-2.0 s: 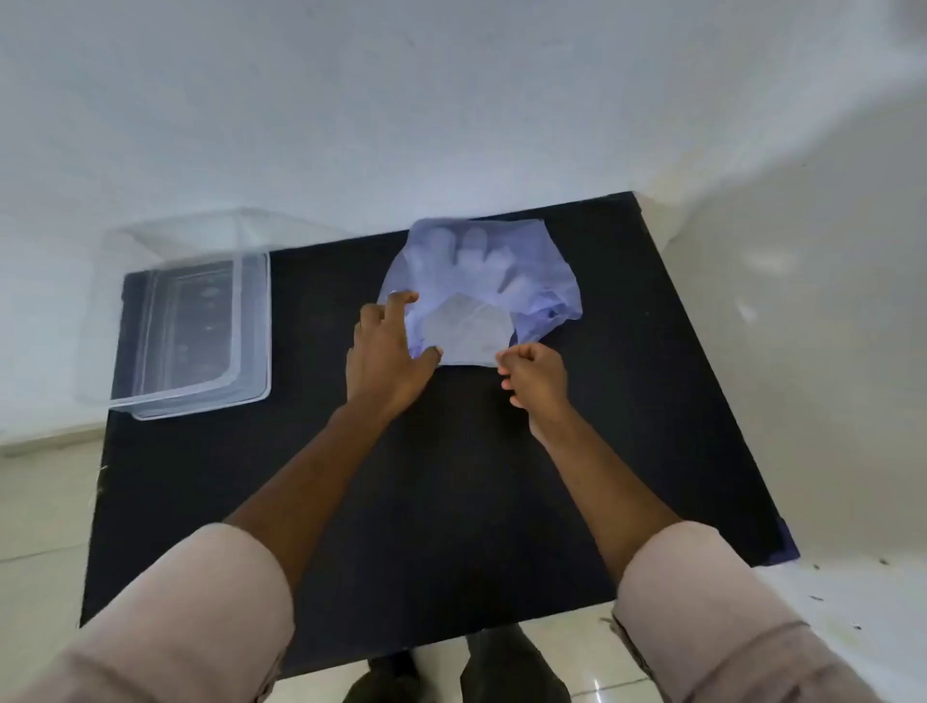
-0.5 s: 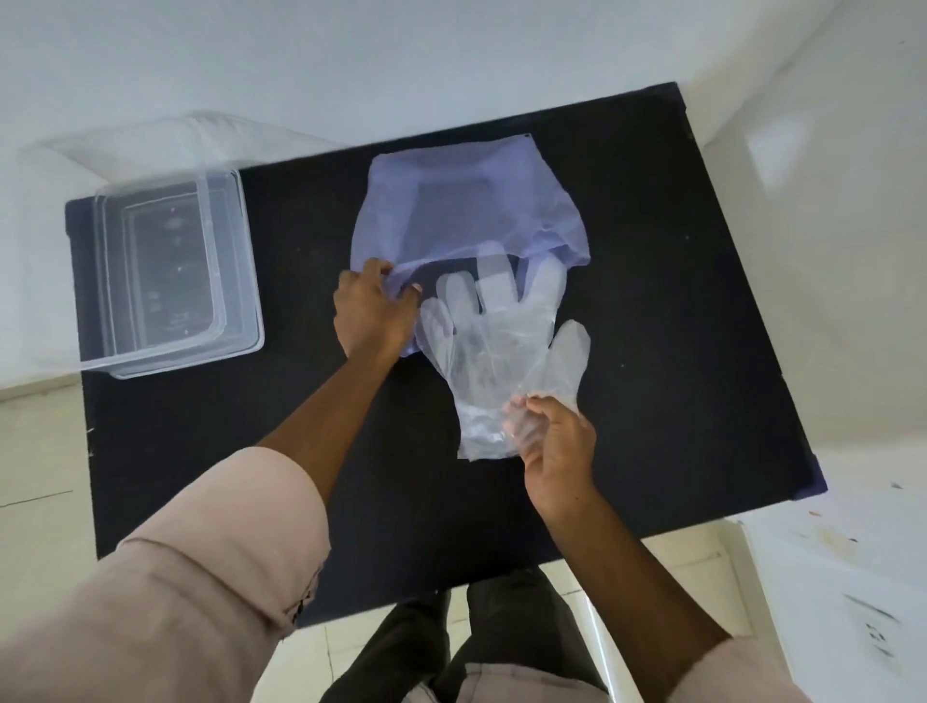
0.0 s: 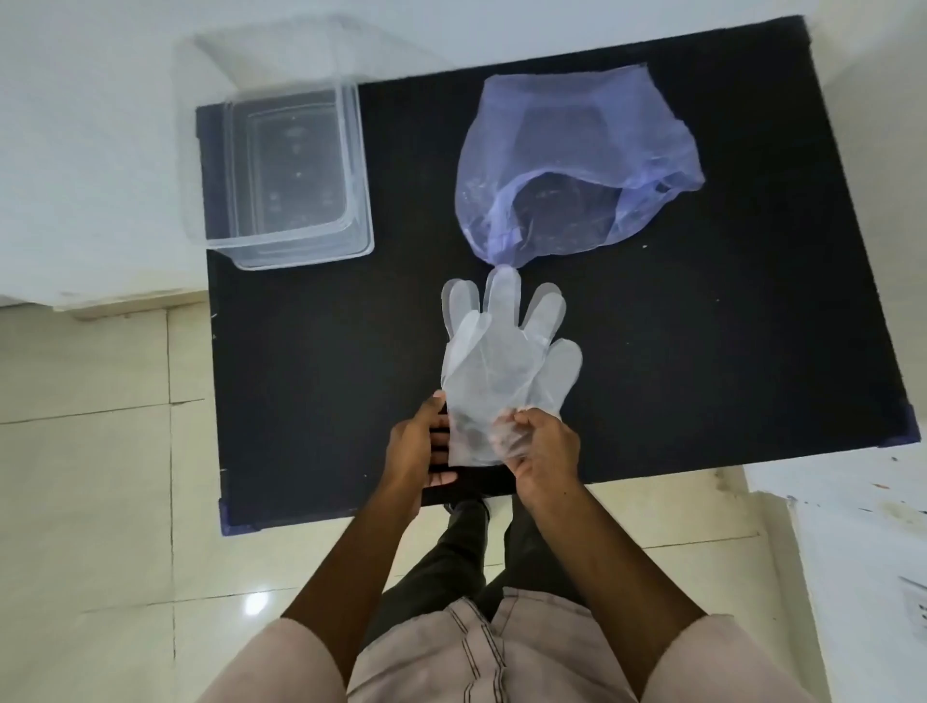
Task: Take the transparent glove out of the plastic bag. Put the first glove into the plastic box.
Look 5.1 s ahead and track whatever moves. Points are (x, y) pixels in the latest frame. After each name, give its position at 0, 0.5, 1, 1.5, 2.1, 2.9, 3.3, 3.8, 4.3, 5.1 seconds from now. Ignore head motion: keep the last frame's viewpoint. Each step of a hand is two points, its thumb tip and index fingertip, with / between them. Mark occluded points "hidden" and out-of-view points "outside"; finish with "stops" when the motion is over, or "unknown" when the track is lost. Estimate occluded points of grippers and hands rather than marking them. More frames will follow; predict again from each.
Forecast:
transparent plastic glove: (505, 365) (466, 376) (457, 373) (454, 371) (461, 344) (534, 237) (435, 279) (487, 348) (483, 298) (488, 261)
transparent plastic glove: (505, 365) (472, 373) (464, 368) (460, 369) (465, 349) (466, 374) stops
left hand: (443, 401)/(461, 425) (427, 436)/(436, 444) (392, 420)/(425, 439) (409, 442)/(421, 450) (454, 474)/(437, 418) (458, 457)/(444, 402) (456, 402)/(425, 335) (487, 286)/(489, 268) (485, 231)/(483, 221) (448, 203)/(448, 211)
right hand: (510, 422)/(512, 414) (497, 427)/(526, 398) (428, 452)/(440, 447) (432, 436)/(439, 442) (450, 394)/(453, 405) (582, 137)/(587, 153) (456, 308)/(465, 295) (476, 275)/(490, 262) (565, 288)/(575, 267) (565, 172)/(560, 184)

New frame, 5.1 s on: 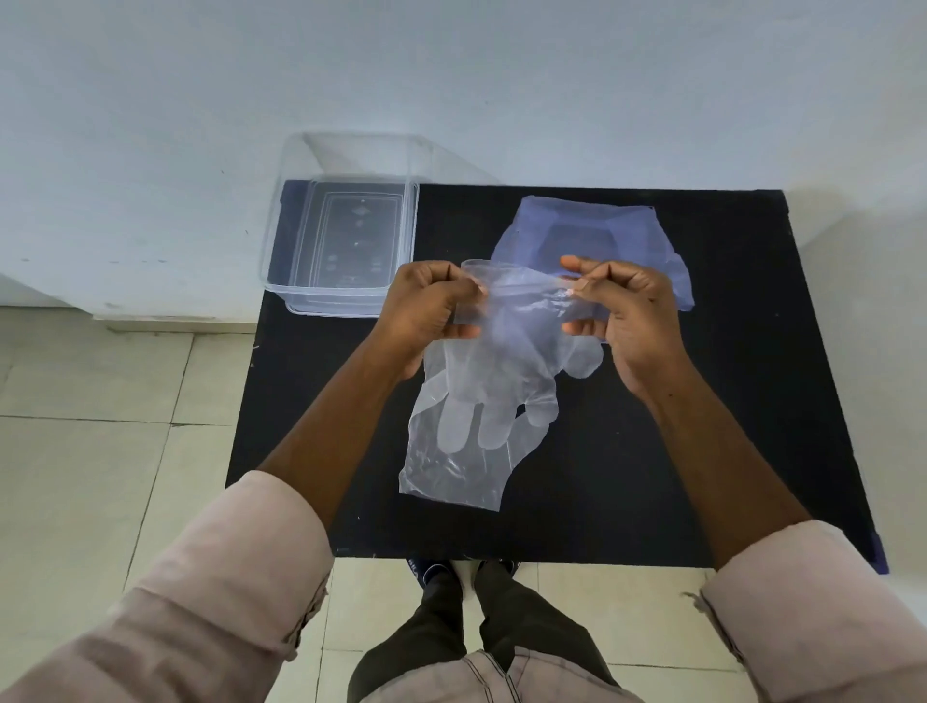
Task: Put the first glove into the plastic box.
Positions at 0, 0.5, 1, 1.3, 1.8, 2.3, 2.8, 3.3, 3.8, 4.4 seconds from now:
transparent plastic glove: (507, 341) (506, 322) (447, 276) (387, 229) (337, 159) (303, 99) (350, 191) (354, 238) (352, 227) (345, 242)
left hand: (482, 291)/(481, 297) (489, 246)/(494, 255) (390, 192)/(406, 204) (322, 135)/(339, 148) (263, 50)/(272, 61) (225, 47)/(235, 57) (317, 214)/(316, 225) (321, 285)/(331, 270) (298, 230)/(307, 207) (240, 172)/(257, 181)
right hand: (577, 283)/(572, 292) (563, 268)/(562, 262) (484, 204)/(476, 207) (409, 174)/(412, 161) (356, 52)/(341, 57) (331, 60)/(317, 67) (351, 220)/(351, 229) (346, 269)/(356, 262) (335, 235)/(329, 240) (307, 208)/(301, 208)

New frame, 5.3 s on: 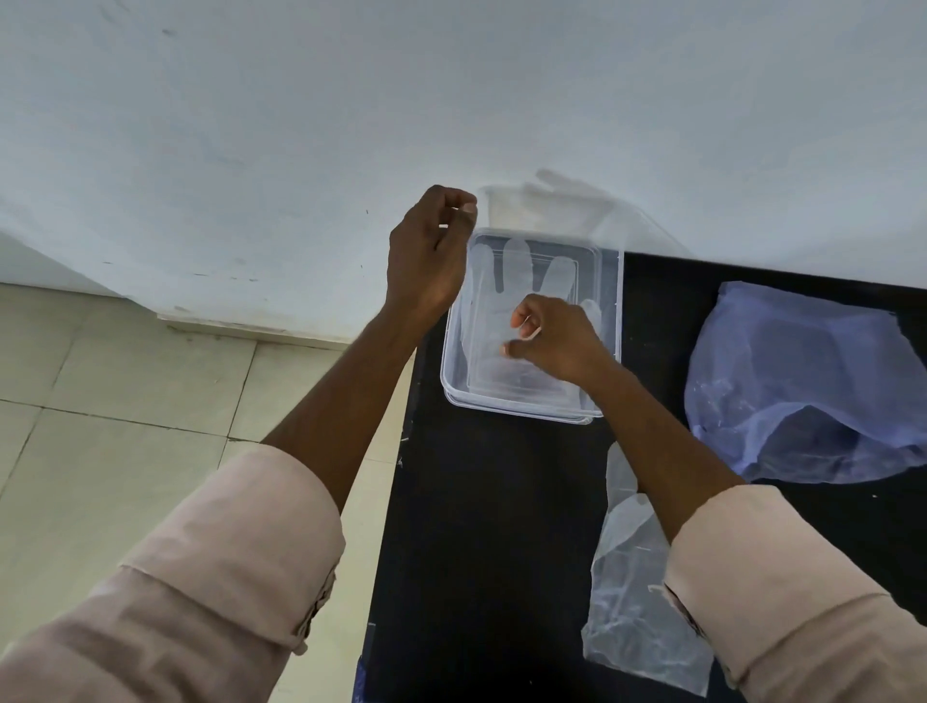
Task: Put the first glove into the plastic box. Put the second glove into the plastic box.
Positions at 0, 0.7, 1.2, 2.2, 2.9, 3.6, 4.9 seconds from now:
transparent plastic glove: (640, 580) (640, 580) (640, 580) (683, 570) (716, 595) (734, 594) (724, 582)
left hand: (460, 207)/(469, 210) (742, 408)/(747, 396) (660, 611)/(651, 584) (636, 633)/(624, 561) (677, 623)/(695, 612) (715, 625)/(702, 591) (689, 595)/(698, 578)
right hand: (497, 346)/(516, 328) (804, 396)/(794, 390) (752, 634)/(746, 630) (753, 666)/(764, 656) (827, 678)/(801, 631) outside/(830, 625) (826, 679)/(785, 655)

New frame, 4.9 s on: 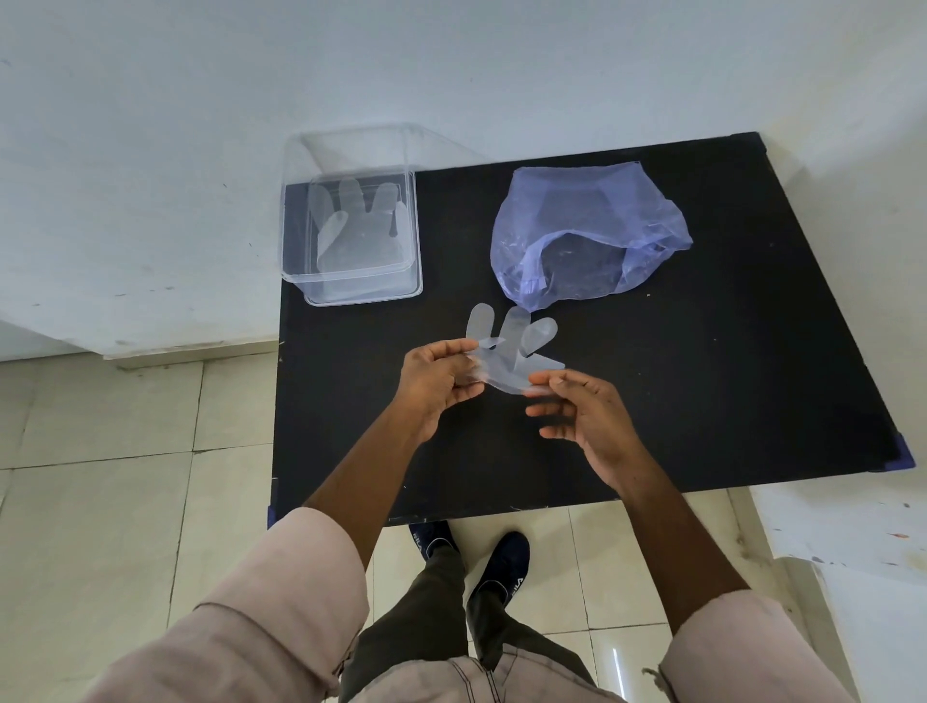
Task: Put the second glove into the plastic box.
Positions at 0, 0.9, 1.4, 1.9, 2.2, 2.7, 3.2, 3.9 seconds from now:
transparent plastic glove: (510, 358) (515, 334) (435, 263) (285, 94) (247, 24) (326, 171) (345, 204) (352, 213)
left hand: (467, 359)/(476, 350) (476, 291)/(495, 313) (367, 192)/(392, 216) outside/(243, 21) outside (323, 229)/(327, 230) (347, 267)/(341, 271) (342, 255)/(334, 235)
right hand: (553, 378)/(530, 375) (558, 305)/(547, 307) (465, 182)/(454, 194) outside outside (343, 220)/(351, 230) (351, 260)/(359, 267) (358, 251)/(373, 237)

